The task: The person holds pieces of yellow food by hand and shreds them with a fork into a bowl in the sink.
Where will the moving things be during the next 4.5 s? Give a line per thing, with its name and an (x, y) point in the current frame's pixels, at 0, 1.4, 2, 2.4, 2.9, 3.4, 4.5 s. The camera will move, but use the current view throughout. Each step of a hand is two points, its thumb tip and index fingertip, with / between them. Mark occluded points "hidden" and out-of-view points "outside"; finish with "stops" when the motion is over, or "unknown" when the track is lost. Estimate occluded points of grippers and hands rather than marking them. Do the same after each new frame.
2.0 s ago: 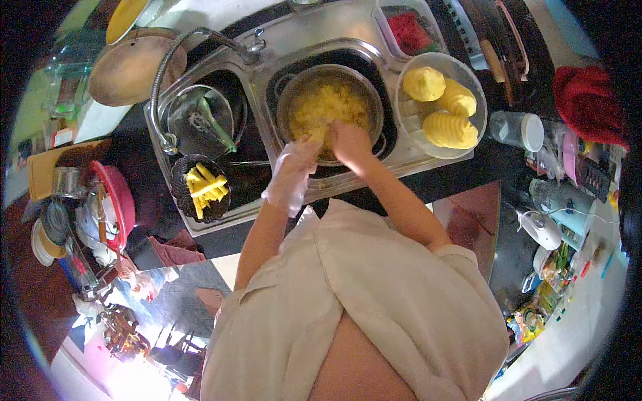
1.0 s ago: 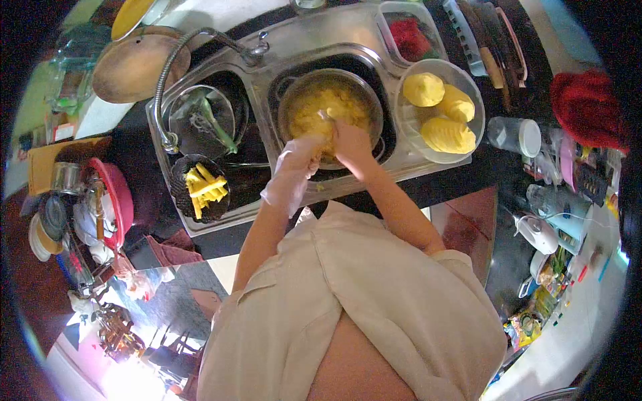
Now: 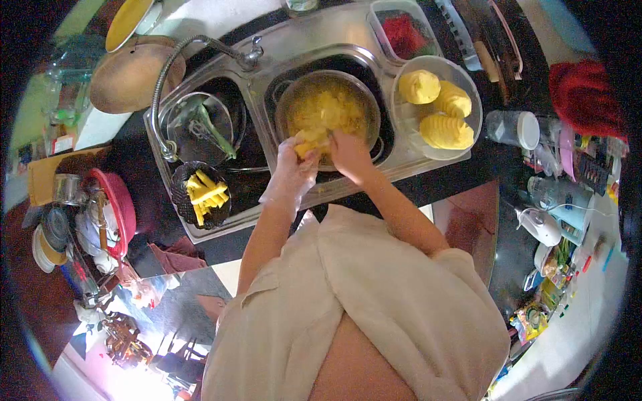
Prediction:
yellow pineapple core piece: (312, 143) (310, 150) (323, 136) (328, 136) (321, 138) (314, 142) (310, 146)
metal fork: (332, 137) (328, 144) (369, 122) (362, 152) (333, 132) (335, 128) (314, 139)
left hand: (303, 132)/(311, 136) (304, 137)/(312, 142) (309, 128)/(316, 131) (318, 121)/(331, 127) (314, 136)/(321, 142) (322, 153)/(324, 161) (312, 143)/(306, 153)
right hand: (328, 134)/(332, 132) (329, 144)/(333, 144) (353, 124)/(354, 122) (343, 138)/(346, 144) (333, 132)/(334, 132) (332, 134)/(335, 131) (318, 141)/(322, 141)

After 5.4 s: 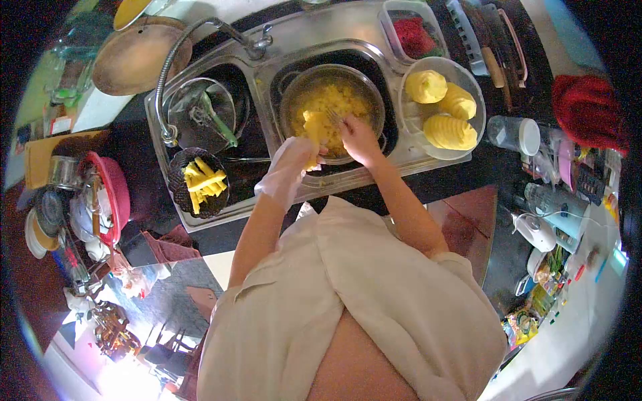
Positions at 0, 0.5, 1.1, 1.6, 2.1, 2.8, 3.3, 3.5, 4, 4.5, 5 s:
yellow pineapple core piece: (314, 130) (328, 135) (315, 135) (316, 128) (321, 140) (315, 130) (310, 140) (308, 136) (313, 133) (315, 127) (320, 126)
metal fork: (341, 123) (339, 128) (343, 130) (348, 120) (350, 123) (321, 133) (315, 125) (313, 123) (353, 120) (328, 127) (333, 110)
left hand: (314, 140)/(319, 142) (326, 132)/(330, 141) (309, 155)/(312, 145) (321, 149)/(322, 140) (323, 132)/(324, 132) (314, 132)/(315, 142) (309, 135)/(311, 145) (307, 136)/(311, 145) (315, 137)/(318, 146) (313, 150)/(313, 143) (310, 152)/(313, 148)
right hand: (339, 126)/(339, 125) (339, 129)/(339, 125) (338, 129)/(342, 127) (346, 121)/(346, 123) (352, 124)/(353, 127) (325, 137)/(327, 136) (314, 130)/(313, 129) (315, 127)/(318, 127) (347, 116)/(348, 126) (332, 135)/(332, 128) (338, 116)/(342, 117)

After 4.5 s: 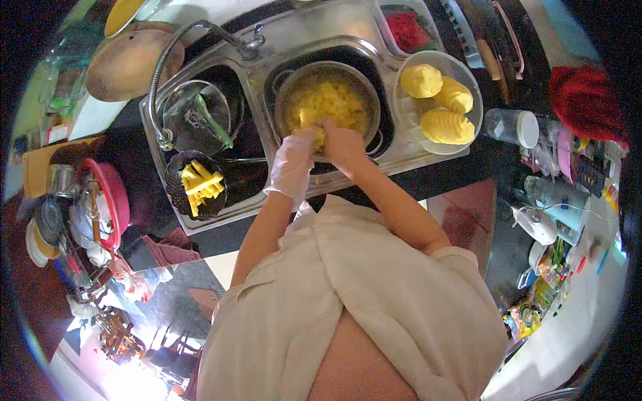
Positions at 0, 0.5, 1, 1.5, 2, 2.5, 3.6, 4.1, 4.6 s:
metal fork: (323, 125) (328, 107) (327, 118) (329, 111) (328, 115) (322, 132) (328, 117) (347, 109) (353, 119)
left hand: (309, 149)/(309, 142) (306, 151)/(308, 146) (317, 147)/(316, 145) (310, 155)/(313, 148) (316, 150)/(316, 144) (320, 140)/(321, 145) (308, 127)/(309, 134) (298, 135)/(298, 140) (315, 111)/(322, 111)
right hand: (328, 133)/(328, 125) (333, 114)/(337, 114) (322, 120)/(332, 125) (327, 114)/(332, 119) (327, 124)/(328, 119) (326, 128)/(331, 128) (331, 121)/(335, 124) (341, 112)/(341, 117) (347, 118)/(344, 124)

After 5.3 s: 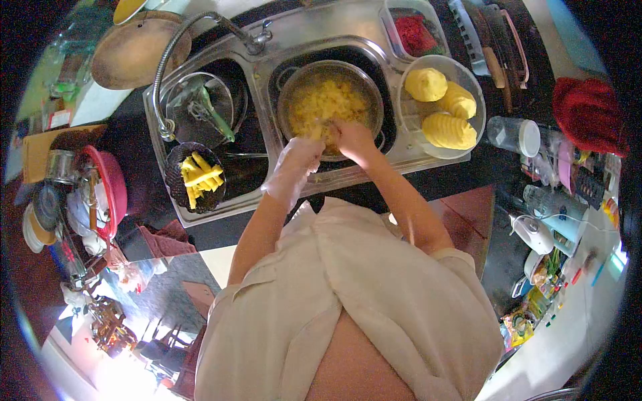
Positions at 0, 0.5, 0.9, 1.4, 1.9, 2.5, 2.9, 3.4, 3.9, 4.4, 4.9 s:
yellow pineapple core piece: (317, 135) (327, 133) (328, 124) (324, 124) (326, 126) (322, 127) (329, 127) (324, 129) (321, 129) (314, 126) (315, 132)
metal fork: (333, 127) (341, 111) (341, 105) (340, 107) (337, 110) (333, 120) (333, 113) (328, 123) (334, 109) (353, 110) (328, 115)
left hand: (324, 145)/(320, 154) (325, 135)/(327, 145) (329, 149)/(328, 144) (314, 144)/(323, 122) (317, 151)/(320, 140) (323, 128)/(328, 139) (327, 130)/(330, 144) (315, 148)/(317, 145) (318, 147)/(318, 148) (320, 129)/(322, 142) (312, 127)/(319, 136)
right hand: (329, 128)/(332, 129) (343, 116)/(341, 123) (342, 107)/(347, 113) (342, 107)/(347, 116) (341, 117)/(342, 122) (334, 123)/(337, 126) (340, 117)/(345, 118) (332, 129)/(335, 130) (335, 117)/(341, 123) (351, 108)/(342, 118) (334, 126)/(336, 122)

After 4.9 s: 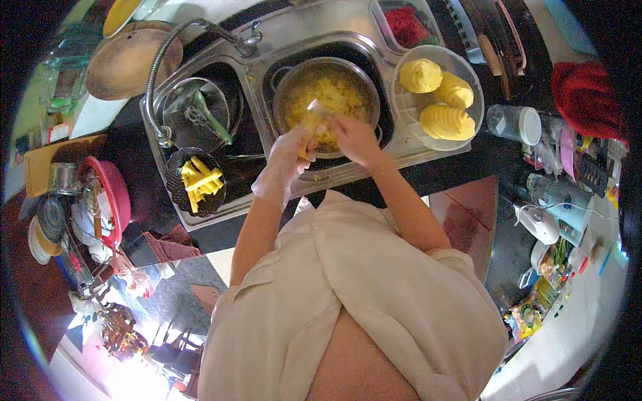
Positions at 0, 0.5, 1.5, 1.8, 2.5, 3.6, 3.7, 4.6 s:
yellow pineapple core piece: (310, 130) (312, 138) (311, 137) (309, 135) (313, 143) (305, 142) (304, 147) (312, 142)
metal fork: (323, 112) (315, 124) (319, 124) (314, 127) (323, 125) (337, 119) (341, 108) (316, 123)
left hand: (307, 126)/(314, 134) (309, 130)/(310, 137) (306, 158)/(306, 155) (304, 155)/(302, 153) (316, 128)/(317, 133) (315, 142)/(316, 143) (310, 136)/(316, 140) (318, 138)/(316, 148)
right hand: (329, 123)/(331, 119) (321, 127)/(325, 128) (318, 129)/(318, 126) (323, 131)/(321, 127) (331, 126)/(328, 126) (332, 123)/(339, 124) (343, 109)/(344, 111) (317, 126)/(317, 119)

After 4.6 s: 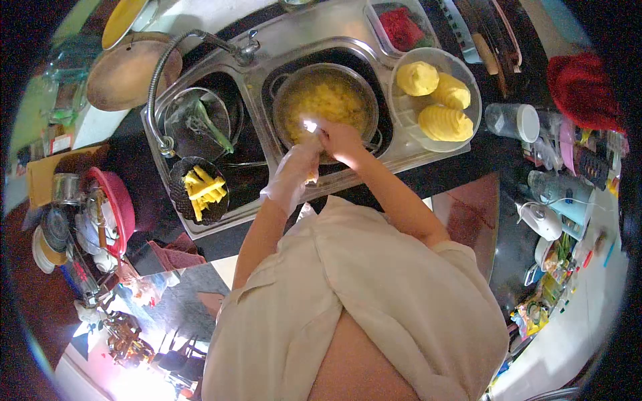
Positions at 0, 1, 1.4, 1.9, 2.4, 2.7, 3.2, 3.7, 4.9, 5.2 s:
yellow pineapple core piece: (313, 148) (300, 149) (304, 128) (293, 114) (310, 132) (314, 139) (312, 142) (314, 130) (302, 140) (302, 146)
metal fork: (316, 129) (344, 111) (353, 133) (331, 139) (318, 133) (322, 135) (323, 132) (330, 113) (325, 119) (323, 123)
left hand: (319, 144)/(317, 154) (301, 135)/(316, 134) (278, 119)/(298, 121) (302, 120)/(308, 117) (317, 146)/(317, 148) (309, 155)/(313, 147) (305, 162)/(308, 154) (313, 154)/(313, 144) (309, 143)/(310, 152) (311, 134)/(316, 138)
right hand: (317, 132)/(317, 125) (330, 108)/(333, 109) (333, 125)/(334, 132) (312, 147)/(316, 149) (320, 134)/(320, 131) (320, 136)/(321, 133) (317, 130)/(320, 126) (318, 109)/(317, 120) (322, 119)/(322, 115) (321, 123)/(322, 123)

